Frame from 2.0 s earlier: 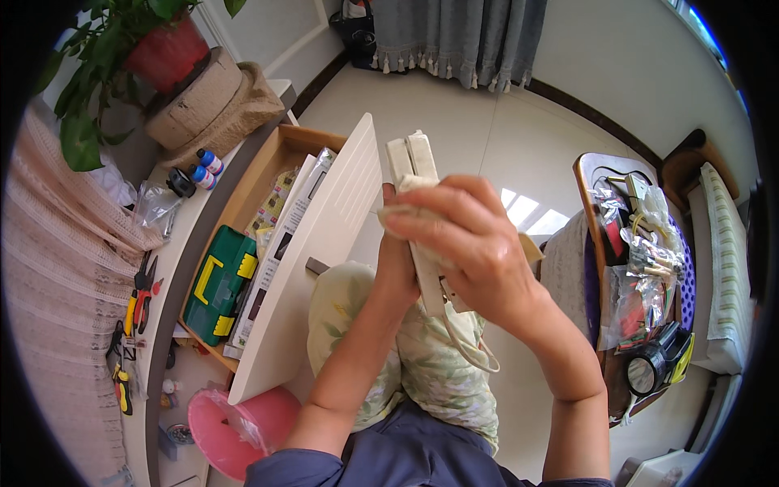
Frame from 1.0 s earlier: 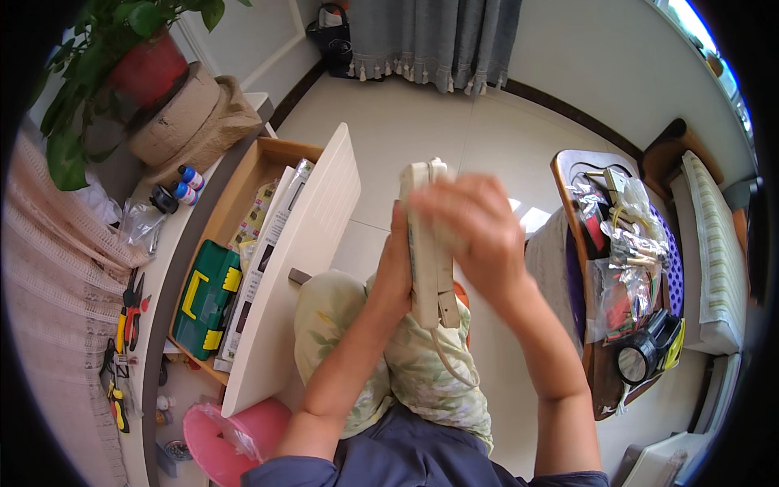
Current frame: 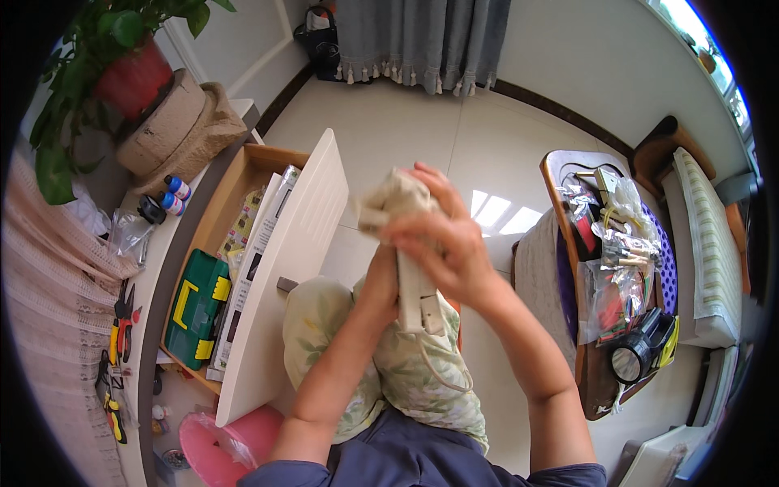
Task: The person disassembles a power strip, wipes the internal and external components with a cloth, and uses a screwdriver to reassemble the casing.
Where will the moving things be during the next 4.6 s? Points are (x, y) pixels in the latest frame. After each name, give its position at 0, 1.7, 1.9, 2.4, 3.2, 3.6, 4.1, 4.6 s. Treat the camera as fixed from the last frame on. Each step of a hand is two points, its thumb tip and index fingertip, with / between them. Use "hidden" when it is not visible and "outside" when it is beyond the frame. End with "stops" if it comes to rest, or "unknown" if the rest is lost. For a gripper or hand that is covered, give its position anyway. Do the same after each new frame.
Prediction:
white power strip: (417, 265) (418, 249) (432, 256) (435, 243) (422, 230) (427, 233) (378, 243) (244, 399)
beige wiping cloth: (392, 205) (476, 273) (493, 277) (517, 264) (465, 324) (465, 328) (496, 241) (190, 248)
left hand: (383, 214)/(416, 210) (406, 250)/(415, 219) (421, 250)/(421, 204) (415, 240)/(458, 221) (422, 264)/(435, 197) (425, 268)/(442, 200) (381, 297)/(378, 204) (250, 446)/(241, 362)
right hand: (390, 243)/(387, 220) (434, 277)/(445, 223) (450, 275)/(456, 232) (446, 297)/(437, 293) (450, 299)/(446, 285) (449, 304)/(446, 293) (527, 208)/(499, 205) (209, 246)/(187, 225)

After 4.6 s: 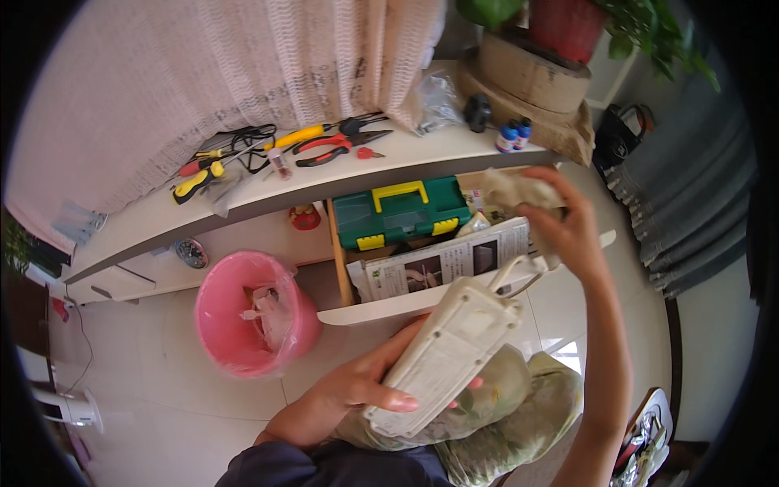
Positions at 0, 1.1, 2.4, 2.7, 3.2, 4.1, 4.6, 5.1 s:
white power strip: (444, 358) (293, 337) (318, 328) (355, 343) (359, 345) (299, 346) (296, 338) (302, 344)
beige wiping cloth: (521, 197) (415, 262) stops
slim yellow and black striped screwdriver: (212, 153) (212, 153) (295, 146) (430, 264) (459, 270) (309, 131) stops
red-handled screwdriver: (195, 166) (195, 166) (195, 166) (195, 166) (195, 166) (195, 166) (192, 157) (155, 140)
left hand: (415, 407)/(458, 320) (261, 347)/(330, 319) (281, 340)/(354, 307) (325, 351)/(388, 320) (331, 353)/(393, 326) (272, 359)/(334, 321) (266, 345)/(334, 316) (276, 354)/(337, 319)
right hand: (525, 212)/(527, 177) (248, 130)/(246, 126) (310, 182)/(312, 166) (429, 281)/(415, 259) (471, 279)/(449, 269) (350, 119)/(350, 119) (225, 154)/(224, 154) (185, 140)/(188, 129)

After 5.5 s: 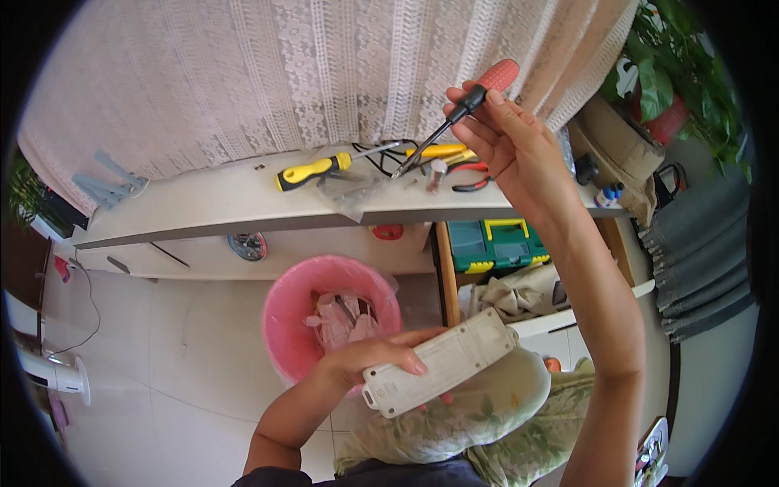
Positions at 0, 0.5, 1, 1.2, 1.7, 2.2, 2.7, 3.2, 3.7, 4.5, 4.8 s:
white power strip: (441, 363) (458, 377) (477, 382) (479, 383) (480, 385) (500, 394) stops
red-handled screwdriver: (471, 100) (552, 401) (545, 462) (540, 468) (524, 482) outside outside outside outside outside outside
left hand: (421, 373)/(457, 337) (444, 392)/(476, 346) (474, 396)/(490, 344) (475, 398)/(493, 345) (473, 403)/(488, 344) (496, 417)/(498, 352) stops
right hand: (499, 88)/(465, 91) (572, 404)/(573, 335) (525, 486)/(550, 454) outside/(541, 461) outside/(540, 482) outside outside outside outside outside outside

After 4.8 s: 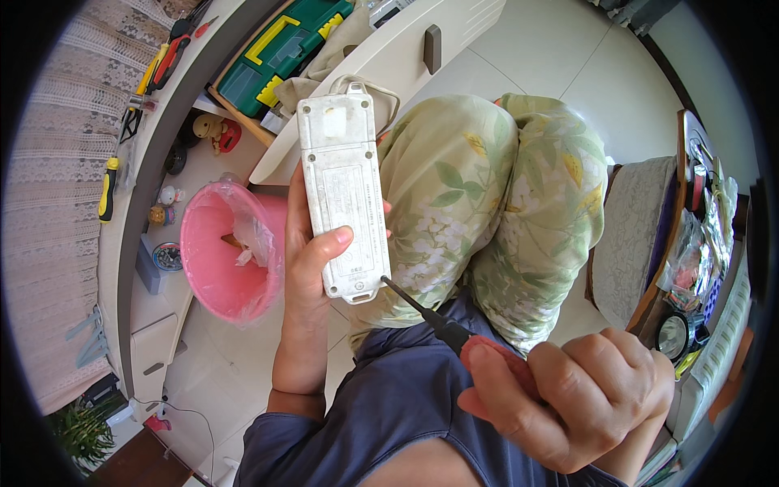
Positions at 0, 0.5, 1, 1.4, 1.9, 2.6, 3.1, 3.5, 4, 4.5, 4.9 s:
white power strip: (344, 196) (348, 197) (342, 196) (340, 205) (341, 196) (321, 200) (321, 201) (318, 202) (318, 201) (317, 199) (322, 197)
red-handled screwdriver: (467, 345) (466, 338) (521, 271) (461, 271) (448, 259) (441, 269) (441, 269) (447, 282) (501, 344) (492, 345) (476, 342)
left hand: (347, 231)/(326, 149) (353, 230)/(330, 148) (343, 236)/(334, 148) (346, 250)/(323, 151) (380, 253)/(310, 156) (342, 258)/(307, 144) (337, 260)/(308, 145) (328, 257)/(305, 146) (331, 255)/(302, 149) (344, 254)/(305, 151) (341, 256)/(297, 147)
right hand: (479, 372)/(484, 358) (480, 362)/(501, 325) (538, 292)/(503, 290) (470, 287)/(440, 288) (421, 293)/(396, 258) (409, 305)/(378, 275) (408, 306)/(377, 277) (425, 324)/(416, 275) (509, 354)/(510, 332) (508, 355)/(508, 332) (520, 366)/(508, 341)

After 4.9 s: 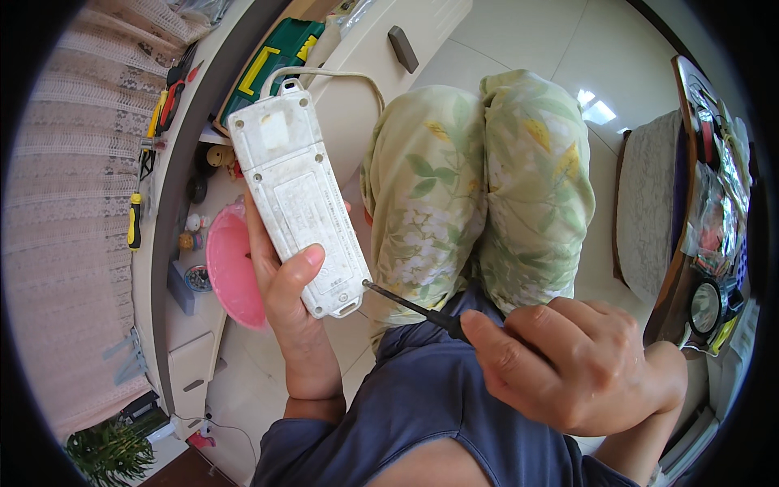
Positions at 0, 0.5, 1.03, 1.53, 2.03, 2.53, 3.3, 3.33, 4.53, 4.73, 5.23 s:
red-handled screwdriver: (453, 325) (429, 319) (412, 304) (420, 301) (414, 297) (417, 290) (407, 289) (408, 289) (404, 285) (407, 281) (445, 280)
left hand: (315, 250)/(279, 164) (319, 246)/(280, 162) (316, 246)/(280, 167) (318, 243)/(283, 167) (316, 243)/(285, 169) (321, 240)/(287, 168) (314, 244)/(285, 175) (314, 244)/(285, 176) (312, 239)/(282, 169) (316, 241)/(282, 171) (326, 237)/(276, 168)
right hand: (508, 351)/(483, 322) (493, 350)/(472, 323) (468, 342)/(475, 337) (468, 341)/(483, 337) (464, 355)/(469, 339) (477, 327)/(479, 312) (455, 330)/(456, 319) (455, 330)/(456, 318) (466, 318)/(475, 310) (449, 321)/(457, 316) (445, 293)/(466, 279)

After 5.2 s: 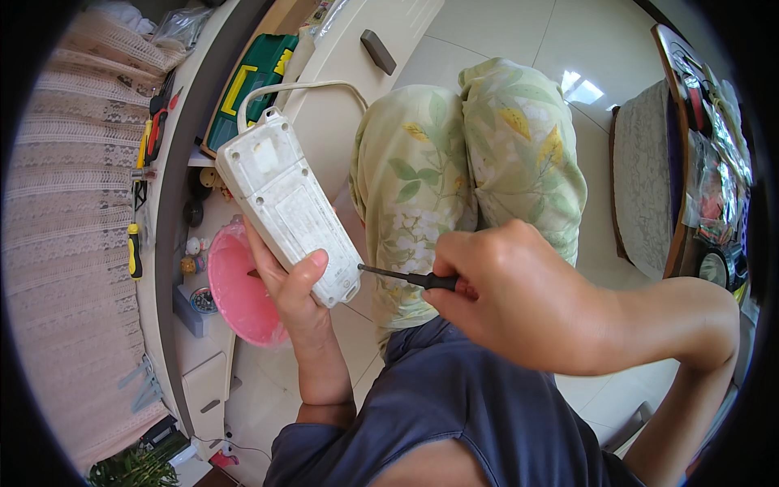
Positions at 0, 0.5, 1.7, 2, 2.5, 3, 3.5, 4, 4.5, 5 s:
white power strip: (291, 209) (278, 210) (317, 202) (322, 203) (342, 229) (352, 230) (353, 224) (324, 215) (283, 225) (281, 224)
red-handled screwdriver: (441, 282) (462, 308) (408, 243) (408, 247) (425, 224) (425, 192) (420, 190) (335, 17) (191, 63) (146, 146)
left hand: (318, 251)/(264, 187) (301, 253)/(263, 177) (267, 228)/(286, 181) (273, 227)/(287, 177) (292, 243)/(314, 194) (360, 268)/(321, 210) (367, 244)/(340, 202) (327, 232)/(304, 193) (285, 234)/(271, 209) (284, 232)/(272, 208)
right hand: (442, 295)/(462, 279) (451, 283)/(453, 324) (366, 305)/(394, 231) (369, 301)/(395, 232) (370, 271)/(378, 217) (362, 241)/(369, 165) (362, 226)/(362, 178) (339, 23)/(325, 18) (195, 63)/(189, 61) (149, 136)/(144, 141)

